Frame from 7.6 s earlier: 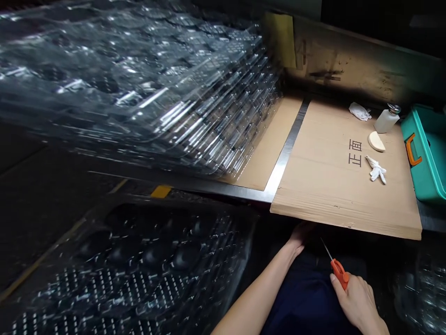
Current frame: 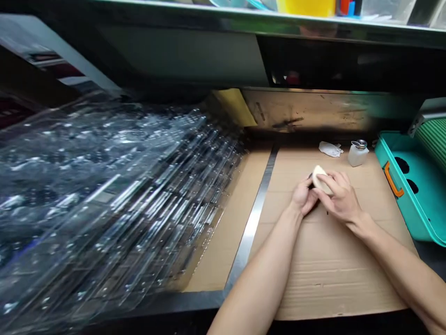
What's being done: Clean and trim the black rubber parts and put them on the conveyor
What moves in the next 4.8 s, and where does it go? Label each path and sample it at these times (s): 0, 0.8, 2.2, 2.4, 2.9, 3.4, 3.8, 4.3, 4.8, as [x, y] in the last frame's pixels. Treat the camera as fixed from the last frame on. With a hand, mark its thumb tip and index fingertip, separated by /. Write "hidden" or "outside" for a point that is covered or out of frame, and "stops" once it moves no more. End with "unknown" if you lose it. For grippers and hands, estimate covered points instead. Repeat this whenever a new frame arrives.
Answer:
cream half-round sponge: [320, 179] [322, 169] [338, 174] [332, 184] [324, 190] [322, 187] [331, 177] [328, 182] [354, 175]
round black rubber part: [311, 181] [317, 179] [319, 181] [319, 181] [322, 184] [319, 186] [323, 187] [321, 187] [317, 182]
left hand: [313, 173]/[320, 173] [314, 170]/[324, 166] [313, 174]/[322, 174] [313, 173]/[322, 174] [320, 173]/[329, 175] [319, 175]/[327, 178] [320, 176]/[328, 179] [318, 176]/[328, 178] [309, 173]/[320, 170]
right hand: [316, 192]/[311, 180] [319, 179]/[319, 170] [334, 180]/[337, 166] [332, 182]/[331, 174] [324, 184]/[324, 184] [326, 181]/[327, 180] [329, 178]/[332, 179] [324, 183]/[328, 183] [354, 173]/[357, 172]

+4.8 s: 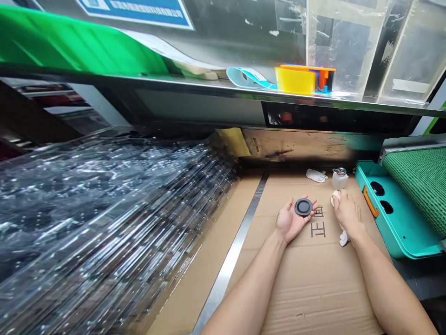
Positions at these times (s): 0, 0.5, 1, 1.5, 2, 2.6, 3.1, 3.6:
white cloth-wrapped trimming blade: [344, 236] [334, 228] [316, 211] [320, 210] [322, 208] [323, 209] [318, 213] [318, 213]
round black rubber part: [303, 207] [299, 204] [309, 217] [314, 225] [315, 224] [316, 226] [296, 211] [302, 201]
left hand: [296, 199]/[306, 196] [293, 196]/[304, 196] [304, 199]/[312, 215] [316, 203]/[319, 228] [320, 203]/[321, 231] [319, 204]/[322, 231] [293, 203]/[306, 203] [308, 201]/[298, 190]
right hand: [337, 196]/[340, 196] [326, 215]/[332, 221] [313, 210]/[311, 211] [318, 214]/[320, 219] [320, 215]/[322, 222] [321, 216]/[323, 223] [321, 214]/[321, 220] [320, 214]/[319, 219]

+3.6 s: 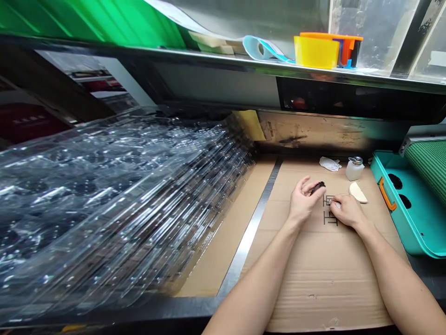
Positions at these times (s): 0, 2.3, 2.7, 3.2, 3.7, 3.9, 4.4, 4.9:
cream half-round sponge: [358, 192] [358, 192] [356, 188] [320, 186] [316, 191] [321, 195] [322, 200] [317, 199]
white cloth-wrapped trimming blade: [333, 201] hidden [353, 215] stops
round black rubber part: [317, 188] [306, 183] stops
round black rubber part: hidden [393, 165] [314, 196] [313, 194] [310, 194] [311, 193] [319, 194] [313, 199]
left hand: [323, 188]/[312, 177] [400, 162]/[390, 164] [317, 194]/[317, 187] [310, 186]/[321, 183] [310, 186]/[318, 185] [308, 184]/[315, 182] [314, 185]/[322, 184] [312, 188]/[321, 187]
right hand: [333, 203]/[331, 207] [327, 207]/[326, 207] [350, 194]/[349, 189] [315, 198]/[313, 190] [317, 200]/[313, 192] [320, 202]/[321, 185] [322, 196]/[323, 197] [322, 194]/[324, 192]

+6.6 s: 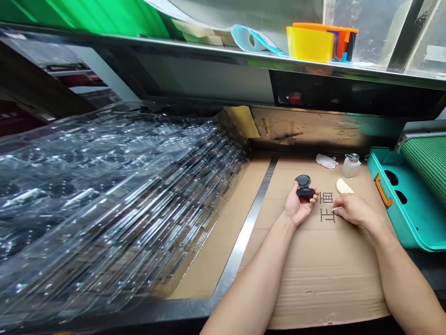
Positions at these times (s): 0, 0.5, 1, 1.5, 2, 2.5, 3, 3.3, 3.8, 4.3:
white cloth-wrapped trimming blade: [335, 211] [328, 195] [329, 195] [333, 199] [333, 200] [336, 195] [340, 190] [349, 187] [356, 188] [363, 188]
round black rubber part: [305, 193] [316, 201] [323, 209] [324, 214] [324, 217] [322, 219] [316, 200] [310, 198] [303, 207] [291, 209]
left hand: [299, 182]/[313, 186] [309, 183]/[325, 199] [324, 188]/[329, 210] [331, 191]/[332, 217] [334, 195]/[329, 219] [334, 195]/[330, 220] [311, 184]/[326, 202] [305, 185]/[321, 196] [306, 193]/[307, 199] [302, 209]/[295, 193]
right hand: [334, 209]/[336, 210] [327, 194]/[323, 196] [328, 201]/[326, 207] [331, 205]/[332, 213] [332, 208]/[333, 215] unknown

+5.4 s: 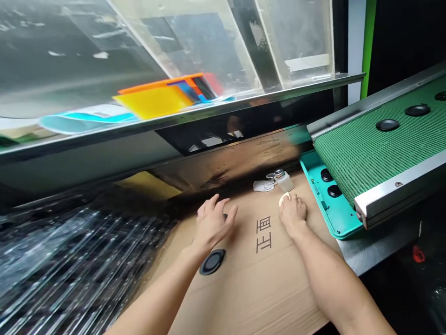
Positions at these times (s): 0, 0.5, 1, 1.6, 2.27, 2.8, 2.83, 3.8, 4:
cream half-round sponge: [284, 199] [284, 199] [284, 199] [271, 210] [250, 212] [269, 209] [269, 209] [250, 225] [245, 233]
round black rubber part: [387, 125] [388, 129] [297, 164] [251, 222] [259, 221] stops

